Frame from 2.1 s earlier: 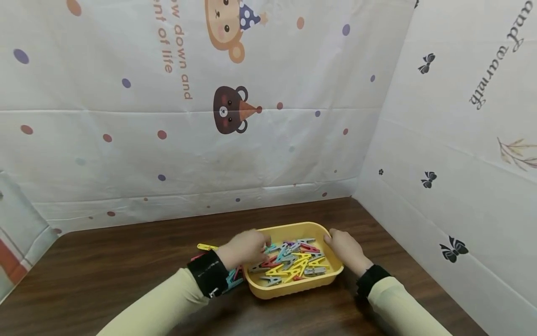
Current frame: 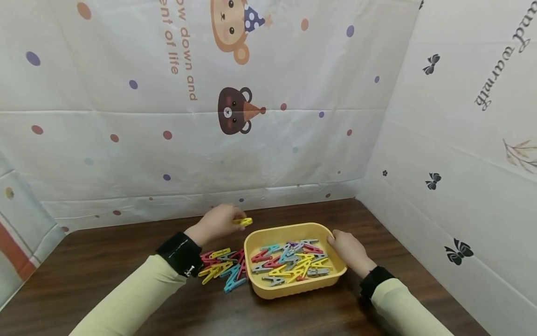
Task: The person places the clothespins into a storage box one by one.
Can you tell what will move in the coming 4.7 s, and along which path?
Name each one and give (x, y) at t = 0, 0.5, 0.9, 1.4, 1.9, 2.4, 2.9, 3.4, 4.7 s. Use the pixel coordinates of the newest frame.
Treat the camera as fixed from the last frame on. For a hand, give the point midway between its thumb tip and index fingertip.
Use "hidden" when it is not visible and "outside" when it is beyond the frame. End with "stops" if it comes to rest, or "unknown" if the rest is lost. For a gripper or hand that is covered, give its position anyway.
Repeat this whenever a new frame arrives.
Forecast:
yellow clothespin: (244, 222) (274, 245) (277, 251) stops
red clothespin: (206, 256) (206, 256) (206, 256) (206, 256) (206, 256) (206, 256) (207, 254) (202, 252) (276, 255)
left hand: (245, 228) (274, 253) (277, 258) (273, 243) (222, 249) (203, 260) (207, 258) (195, 257) (274, 261)

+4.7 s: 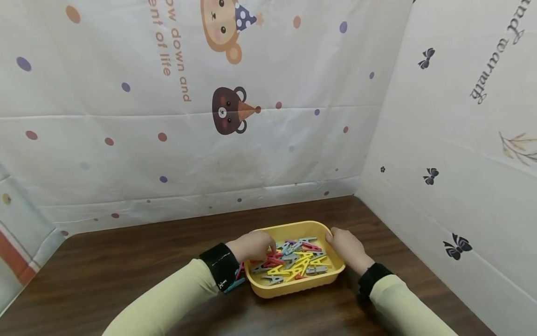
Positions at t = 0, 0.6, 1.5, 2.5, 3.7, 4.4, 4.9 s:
red clothespin: (274, 255) (284, 255) (286, 259) stops
red clothespin: (204, 263) (204, 263) (204, 263) (203, 254) (281, 263) stops
left hand: (272, 261) (285, 265) (213, 264) (201, 259) (280, 273) (211, 270) (209, 279)

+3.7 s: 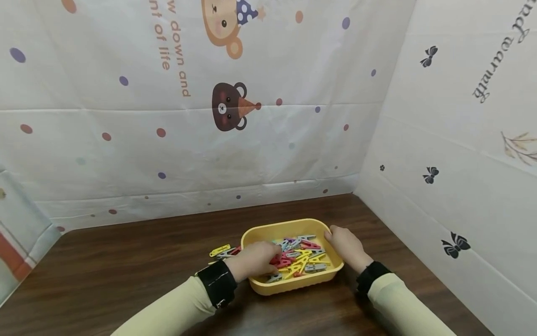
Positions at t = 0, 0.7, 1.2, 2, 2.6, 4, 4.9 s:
yellow clothespin: (206, 273) (206, 273) (206, 270) (217, 235) (267, 258) (264, 265) (264, 265)
left hand: (279, 271) (210, 268) (208, 276) (218, 243) (269, 265) (227, 245) (220, 254)

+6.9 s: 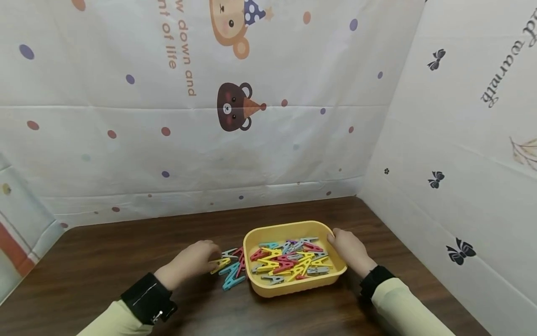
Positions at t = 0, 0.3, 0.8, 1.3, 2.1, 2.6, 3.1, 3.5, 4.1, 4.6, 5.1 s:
yellow clothespin: (221, 264) (220, 264) (221, 247) (255, 246) (266, 253) (265, 257) stops
gray clothespin: (231, 254) (231, 254) (231, 254) (231, 254) (231, 254) (231, 254) (231, 253) (229, 252) (238, 227) (264, 246) (266, 243)
left hand: (220, 266) (220, 270) (221, 253) (259, 256) (267, 260) (257, 237) (230, 254) (229, 256) (241, 232) (267, 252) (272, 245)

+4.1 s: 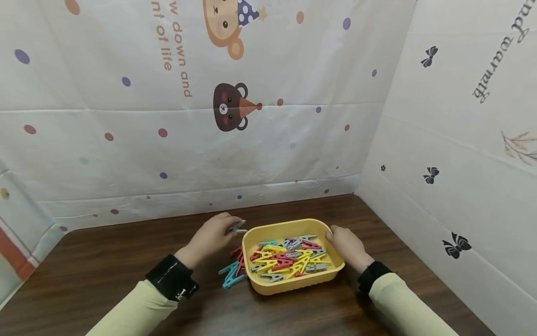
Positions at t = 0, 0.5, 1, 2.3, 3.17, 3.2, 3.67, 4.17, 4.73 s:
gray clothespin: (237, 227) (264, 244) stops
teal clothespin: (230, 269) (230, 269) (230, 269) (232, 266) (244, 229) (249, 230) (291, 268) (286, 272) (283, 271)
left hand: (240, 232) (266, 251) (271, 243) (231, 272) (248, 236) (251, 236) (294, 271) (295, 277) (243, 251)

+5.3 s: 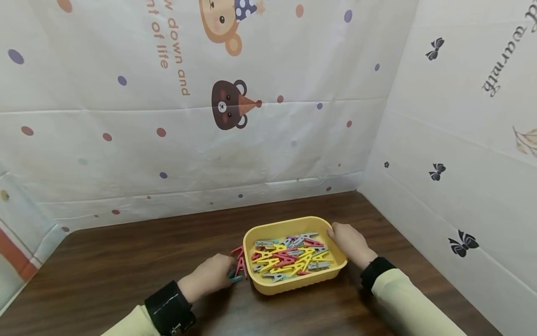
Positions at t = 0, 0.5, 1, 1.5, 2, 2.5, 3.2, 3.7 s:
teal clothespin: (235, 275) (227, 255) (277, 272) (273, 277) (267, 276) stops
red clothespin: (241, 266) (241, 266) (241, 266) (241, 266) (241, 266) (241, 265) (240, 263) (229, 234)
left hand: (232, 284) (232, 260) (277, 276) (271, 282) (245, 249) (245, 269) (236, 272) (227, 245)

